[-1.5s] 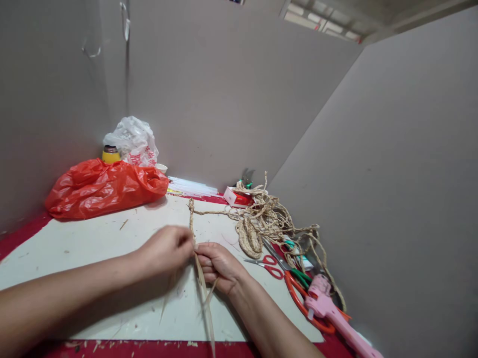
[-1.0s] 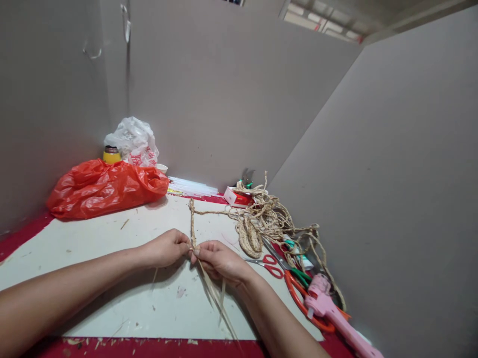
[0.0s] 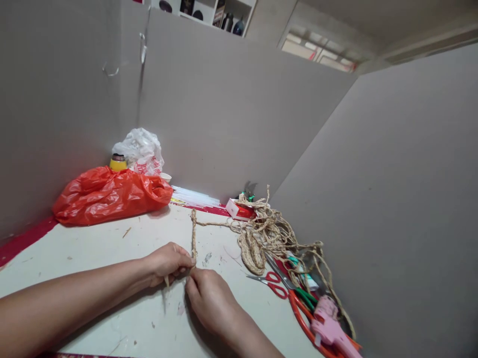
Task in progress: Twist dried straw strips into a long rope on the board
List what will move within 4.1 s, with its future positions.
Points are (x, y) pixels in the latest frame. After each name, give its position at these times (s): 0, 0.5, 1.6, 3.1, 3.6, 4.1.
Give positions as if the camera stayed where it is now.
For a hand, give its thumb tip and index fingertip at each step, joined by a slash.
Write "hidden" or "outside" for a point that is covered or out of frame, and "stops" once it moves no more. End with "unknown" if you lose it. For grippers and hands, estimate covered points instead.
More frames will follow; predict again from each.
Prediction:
left hand: (198, 266)/(187, 269) (199, 264)/(191, 264) (187, 288)/(191, 292) (196, 269)/(188, 278) (198, 272)/(189, 277) (203, 268)/(194, 277)
right hand: (192, 278)/(187, 291) (211, 246)/(212, 263) (192, 267)/(203, 281) (199, 271)/(204, 286) (189, 291)/(189, 303) (196, 255)/(197, 276)

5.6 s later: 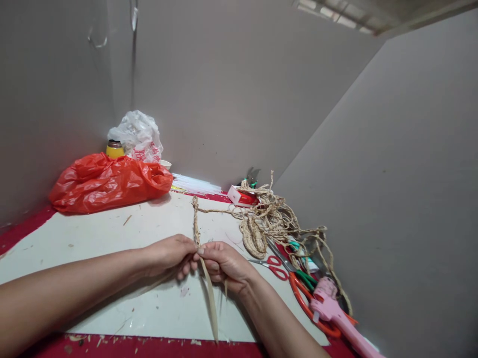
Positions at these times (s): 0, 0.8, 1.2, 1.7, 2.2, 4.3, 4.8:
left hand: (199, 246)/(196, 257) (199, 255)/(194, 263) (199, 254)/(192, 258) (203, 254)/(193, 252) (198, 260)/(192, 260) unknown
right hand: (197, 250)/(198, 260) (194, 260)/(198, 269) (195, 264)/(194, 280) (205, 247)/(210, 268) (193, 247)/(201, 267) (195, 248)/(204, 264) (195, 248)/(205, 264)

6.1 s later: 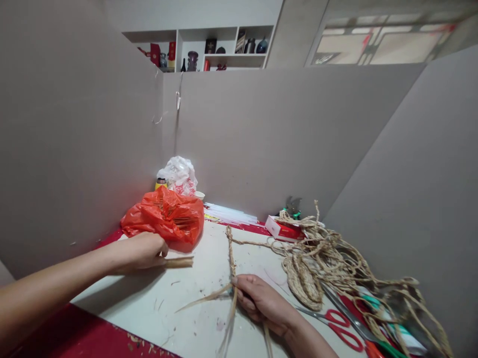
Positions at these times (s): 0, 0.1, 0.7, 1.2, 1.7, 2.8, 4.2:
red plastic bag: (166, 219) (166, 219) (166, 222) (165, 221) (163, 220) (166, 224) (169, 205)
wide pale straw strip: hidden hidden hidden hidden (160, 187) hidden (165, 270)
left hand: (166, 258)/(160, 264) (166, 254)/(161, 261) (170, 234)/(171, 239) (180, 222)/(179, 224) (159, 179)/(154, 181) unknown

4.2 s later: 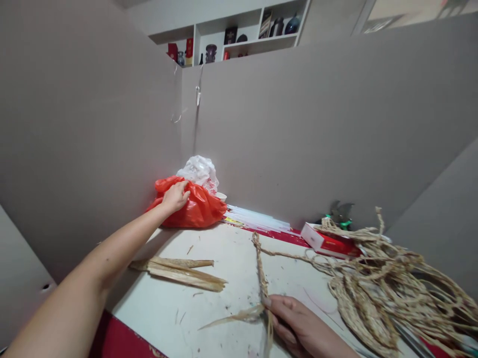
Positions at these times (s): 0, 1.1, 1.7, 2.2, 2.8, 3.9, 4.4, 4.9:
wide pale straw strip: (187, 276) (187, 276) (187, 249) (185, 273) (199, 252) (196, 247) (194, 251) (194, 251)
left hand: (188, 193)/(188, 188) (174, 238)/(173, 240) (170, 242)/(164, 242) (162, 263)/(160, 257) (183, 236)/(181, 239) (173, 253)/(176, 252) (176, 225)/(178, 220) unknown

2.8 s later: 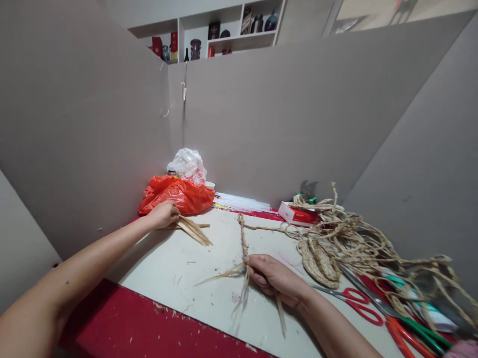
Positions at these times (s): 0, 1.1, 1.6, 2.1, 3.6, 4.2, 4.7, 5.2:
thin straw strip: hidden hidden (182, 210) hidden (218, 293) (222, 296) (185, 216) (169, 218)
left hand: (177, 219)/(175, 222) (169, 234)/(171, 234) (170, 208)/(171, 204) unknown
right hand: (243, 256)/(255, 274) (243, 257)/(254, 274) (242, 257)/(254, 275) (243, 257)/(255, 275) (242, 251)/(253, 267) (239, 254)/(246, 268) (239, 259)/(249, 272) (240, 255)/(250, 268)

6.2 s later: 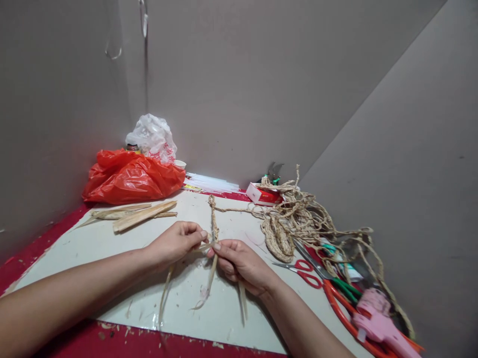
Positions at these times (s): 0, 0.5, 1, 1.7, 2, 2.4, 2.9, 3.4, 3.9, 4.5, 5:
left hand: (210, 236)/(205, 243) (216, 239)/(210, 247) (213, 244)/(209, 249) (208, 247)/(206, 251) (209, 245)/(207, 248) (205, 247)/(206, 248) (202, 246)/(206, 251) (205, 250)/(207, 253) (205, 255)/(212, 246) (207, 255)/(210, 267) (214, 255)/(209, 266)
right hand: (214, 243)/(208, 255) (215, 244)/(208, 256) (215, 246)/(208, 259) (206, 255)/(216, 268) (204, 253)/(220, 265) (205, 249)/(213, 266) (203, 248)/(211, 261) (204, 247)/(212, 259) (207, 246)/(216, 257) (210, 252)/(213, 265) (211, 259)/(218, 274)

